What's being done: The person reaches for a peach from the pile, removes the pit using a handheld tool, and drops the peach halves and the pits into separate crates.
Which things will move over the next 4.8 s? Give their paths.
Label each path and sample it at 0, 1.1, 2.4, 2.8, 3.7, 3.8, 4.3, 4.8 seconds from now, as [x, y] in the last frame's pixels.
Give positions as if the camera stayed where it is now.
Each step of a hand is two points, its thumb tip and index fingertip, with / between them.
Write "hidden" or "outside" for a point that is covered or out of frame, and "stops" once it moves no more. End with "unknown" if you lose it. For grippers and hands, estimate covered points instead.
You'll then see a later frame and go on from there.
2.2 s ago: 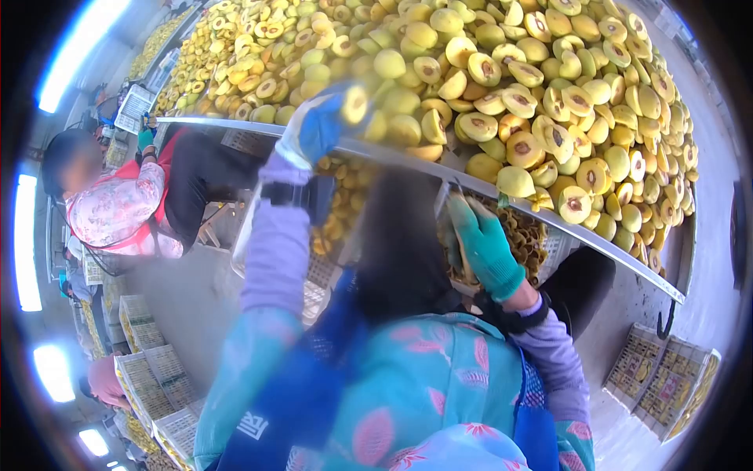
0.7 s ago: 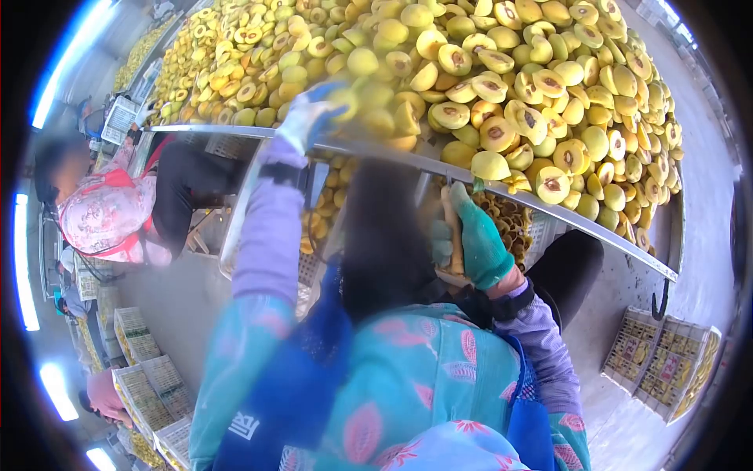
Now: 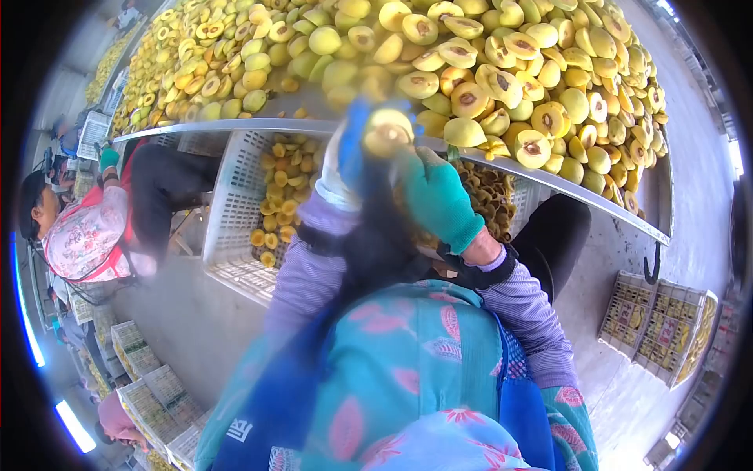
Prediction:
wooden-handled pitting tool: [402, 183] [403, 195] [426, 195] [432, 217] [423, 181] [422, 184] [415, 186] [421, 197]
yellow peach half: [387, 133] [387, 155] [419, 144] hidden hidden hidden hidden hidden
left hand: [378, 113]/[398, 106] [404, 145]/[399, 129] [418, 141]/[425, 119] [350, 109]/[344, 89] [436, 142]/[435, 123] [439, 140]/[435, 117] [428, 139]/[439, 119] [418, 136]/[433, 128]
right hand: [406, 173]/[398, 153] [404, 181]/[397, 173] [430, 156]/[423, 191] [433, 186]/[421, 203] [419, 169]/[427, 170] [417, 170]/[424, 171] [414, 163]/[403, 184] [418, 155]/[409, 188]

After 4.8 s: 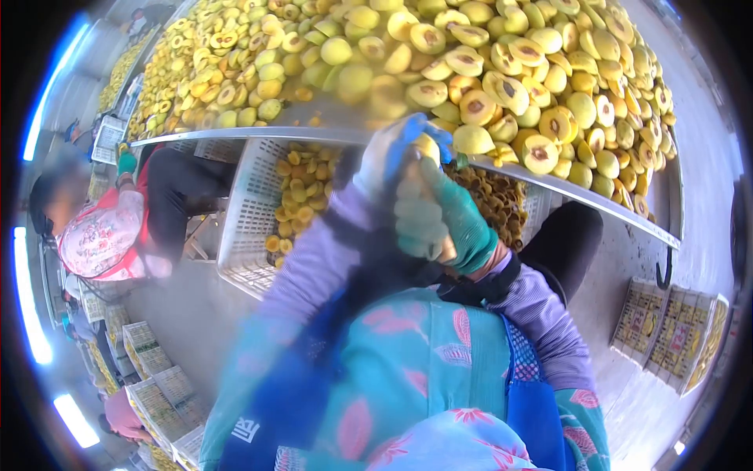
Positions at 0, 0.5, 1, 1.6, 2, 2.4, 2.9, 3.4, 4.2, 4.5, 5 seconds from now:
wooden-handled pitting tool: [428, 203] [438, 224] [418, 181] [420, 190] [426, 204] [445, 211] [438, 199] [424, 196] [433, 189] [428, 194] [443, 210]
yellow peach half: hidden hidden [405, 137] [424, 149] [441, 153] [417, 156] hidden hidden hidden hidden hidden
yellow peach half: hidden hidden hidden hidden hidden hidden [381, 111] [421, 150] [441, 149] [445, 152] [440, 158]
left hand: [425, 144]/[440, 136] [389, 97]/[363, 97] [417, 136]/[413, 118] [429, 142]/[431, 137] [443, 148]/[446, 127] [409, 134]/[423, 140] [389, 107]/[385, 102] [437, 154]/[436, 137] [446, 156]/[446, 139] [445, 148]/[452, 130] [436, 130]/[452, 145]
right hand: [425, 162]/[417, 194] [433, 197]/[421, 200] [415, 164]/[418, 167] [411, 190]/[412, 177] [433, 175]/[414, 189] [455, 173]/[442, 210] [428, 196]/[428, 182] [424, 179]/[420, 179] [430, 192]/[438, 160] [420, 190]/[427, 175] [445, 166]/[437, 201]

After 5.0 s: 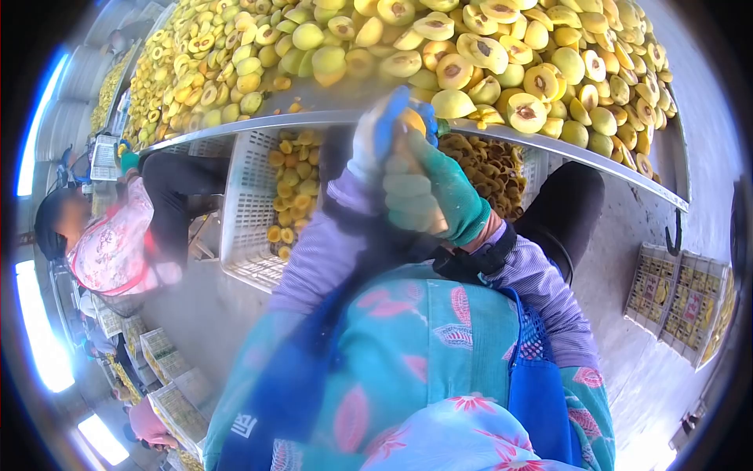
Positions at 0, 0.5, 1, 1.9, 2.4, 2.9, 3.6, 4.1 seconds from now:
wooden-handled pitting tool: [418, 177] [440, 200] [401, 155] [415, 171] [435, 184] [399, 152] [401, 163] [413, 171]
yellow peach half: [329, 64] [329, 64] [367, 85] [392, 117] hidden hidden hidden hidden
yellow peach half: hidden hidden hidden hidden hidden [379, 107] [409, 114] [412, 112]
left hand: [401, 96]/[422, 110] [298, 108]/[289, 97] [352, 71]/[369, 59] [397, 113]/[405, 98] [338, 79]/[335, 52] [393, 97]/[392, 80] [419, 112]/[415, 96] [419, 102]/[420, 98]
right hand: [415, 131]/[409, 168] [434, 170]/[428, 183] [400, 129]/[400, 128] [411, 126]/[411, 158] [432, 156]/[413, 161] [395, 125]/[407, 125] [396, 150]/[395, 149] [416, 120]/[402, 153]

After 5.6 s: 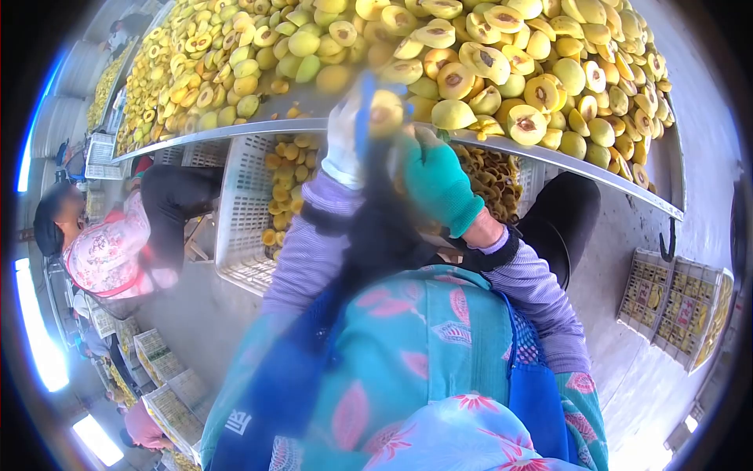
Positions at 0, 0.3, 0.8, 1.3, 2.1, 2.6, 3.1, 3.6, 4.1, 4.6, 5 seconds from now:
wooden-handled pitting tool: [400, 171] [397, 170] [402, 165] [408, 173] [422, 174] [420, 202] [401, 164] [413, 177] [417, 176] [423, 194] [421, 193]
yellow peach half: [384, 113] [400, 118] [410, 114] [418, 119] [416, 121] hidden hidden hidden hidden hidden hidden
yellow peach half: hidden hidden hidden hidden hidden hidden [390, 117] [416, 120] [424, 114] [438, 131] [439, 133]
left hand: [400, 106]/[394, 93] [402, 115]/[401, 105] [411, 112]/[414, 91] [426, 116]/[425, 106] [416, 86]/[440, 107] [352, 85]/[341, 67] [400, 119]/[400, 99] [433, 128]/[424, 96] [435, 125]/[434, 97] [445, 117]/[445, 114] [449, 103]/[452, 112]
right hand: [399, 150]/[397, 144] [393, 162]/[393, 143] [400, 152]/[400, 133] [405, 156]/[401, 146] [419, 126]/[416, 162] [418, 159]/[406, 171] [396, 145]/[402, 148] [418, 146]/[400, 156] [414, 152]/[410, 137] [433, 150]/[410, 174] [428, 142]/[408, 174]

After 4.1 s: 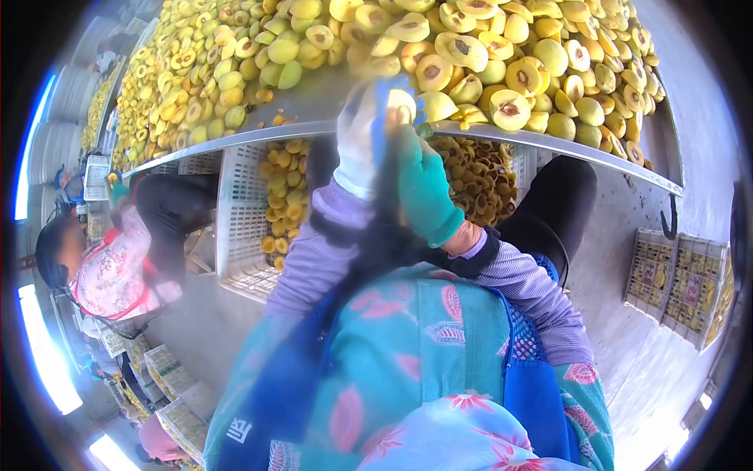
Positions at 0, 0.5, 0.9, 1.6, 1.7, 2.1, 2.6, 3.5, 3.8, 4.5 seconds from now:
wooden-handled pitting tool: [400, 171] [404, 188] [402, 187] [438, 180] [445, 170] [393, 164] [396, 161] [398, 167] stops
yellow peach half: [399, 108] [415, 124] [415, 126] hidden hidden hidden hidden hidden hidden hidden
yellow peach half: hidden hidden hidden hidden hidden [378, 103] [400, 102] [407, 107] [410, 102] hidden
left hand: [411, 119]/[408, 90] [419, 109]/[421, 107] [421, 94]/[428, 103] [403, 60]/[370, 56] [407, 62]/[380, 59] [388, 95]/[395, 93] [398, 97]/[400, 79] [402, 96]/[405, 93] [408, 99]/[409, 89] [380, 123]/[377, 95]
right hand: [395, 148]/[390, 133] [410, 143]/[390, 169] [405, 136]/[387, 170] [434, 148]/[407, 144] [431, 138]/[419, 133] [393, 150]/[388, 136] [390, 140]/[394, 122] [388, 150]/[381, 140] [375, 156]/[384, 124] [389, 164]/[390, 140]

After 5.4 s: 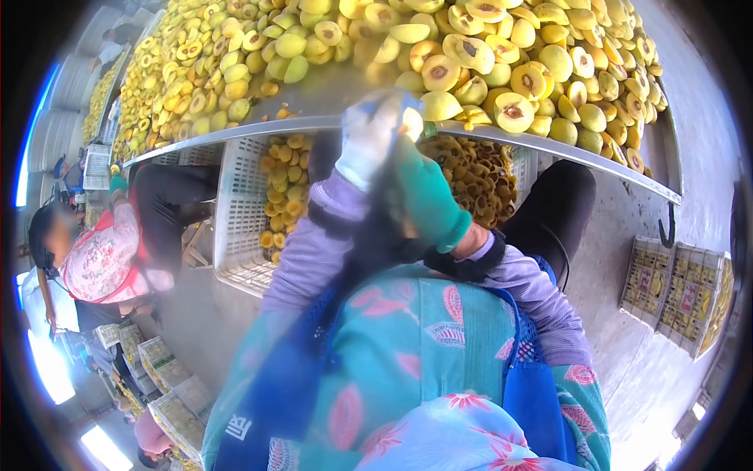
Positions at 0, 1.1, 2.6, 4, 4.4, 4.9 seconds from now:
wooden-handled pitting tool: [400, 183] [418, 158] [428, 190] [412, 172] [428, 180] [438, 197]
yellow peach half: [440, 105] [440, 105] [440, 105] [424, 119] [415, 123] hidden
left hand: [409, 122]/[411, 98] [374, 76]/[366, 67] [298, 116]/[286, 117] [430, 109]/[433, 93] [405, 111]/[418, 106] [403, 62]/[377, 52]
right hand: [402, 143]/[389, 171] [420, 143]/[413, 140] [423, 152]/[406, 165] [405, 174]/[405, 139] [426, 138]/[428, 169] [443, 170]/[428, 171]

